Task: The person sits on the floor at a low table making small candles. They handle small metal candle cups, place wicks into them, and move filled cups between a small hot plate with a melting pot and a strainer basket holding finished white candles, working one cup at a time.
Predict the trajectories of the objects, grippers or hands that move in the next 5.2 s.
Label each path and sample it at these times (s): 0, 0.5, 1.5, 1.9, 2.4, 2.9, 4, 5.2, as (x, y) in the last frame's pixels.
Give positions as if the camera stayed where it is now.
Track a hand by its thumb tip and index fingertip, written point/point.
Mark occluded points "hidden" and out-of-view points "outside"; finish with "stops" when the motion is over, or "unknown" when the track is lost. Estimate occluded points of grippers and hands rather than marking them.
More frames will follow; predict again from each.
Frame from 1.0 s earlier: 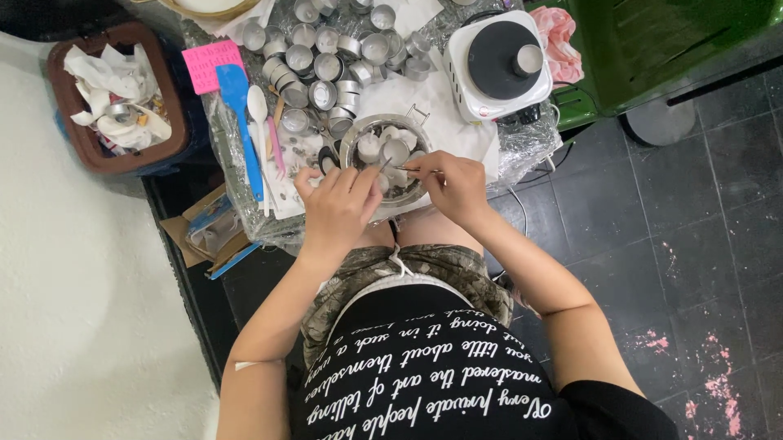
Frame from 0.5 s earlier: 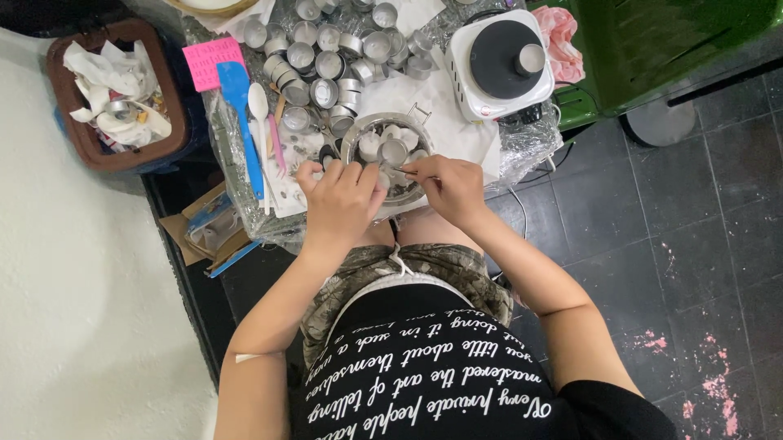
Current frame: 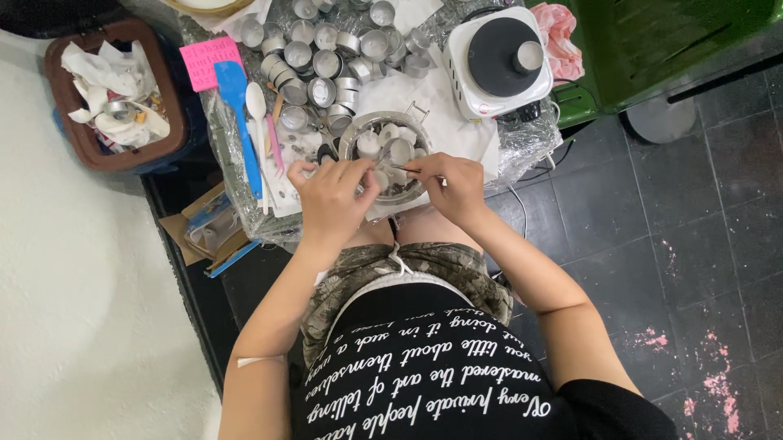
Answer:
small metal candle cup: (398, 152) (400, 151) (390, 149) (389, 147) (390, 150) (387, 152) (389, 150) (496, 61)
metal tweezers: (411, 170) (412, 169) (409, 171) (408, 169) (408, 171) (404, 175) (408, 166) (526, 77)
thin metal pick tool: (373, 165) (357, 173) hidden hidden hidden (376, 160) (353, 167) (346, 227)
left hand: (369, 170)/(368, 167) (368, 168)/(369, 166) (381, 181)/(379, 171) (382, 178)/(383, 167) (368, 168)/(366, 159) (374, 167)/(372, 162) (355, 168)/(353, 168) (341, 192)/(340, 187)
right hand: (424, 168)/(425, 173) (426, 166)/(425, 171) (422, 172)/(421, 177) (423, 169)/(420, 174) (423, 170)/(420, 176) (412, 179)/(414, 182) (424, 166)/(427, 170) (531, 85)/(546, 80)

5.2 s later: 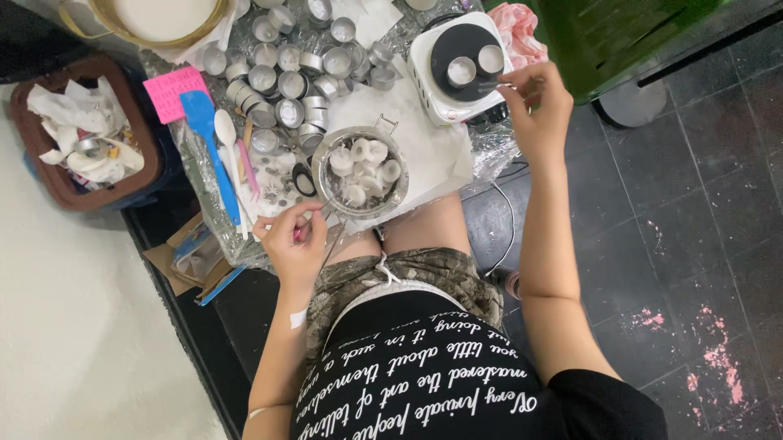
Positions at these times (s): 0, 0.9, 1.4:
metal tweezers: (493, 83) (381, 193) (374, 190)
thin metal pick tool: (330, 247) (337, 239) (340, 214)
left hand: (321, 212)/(320, 208) (330, 205)/(328, 201) (337, 208)/(337, 203)
right hand: (499, 90)/(512, 84) (388, 202)/(406, 205) (383, 196)/(400, 203)

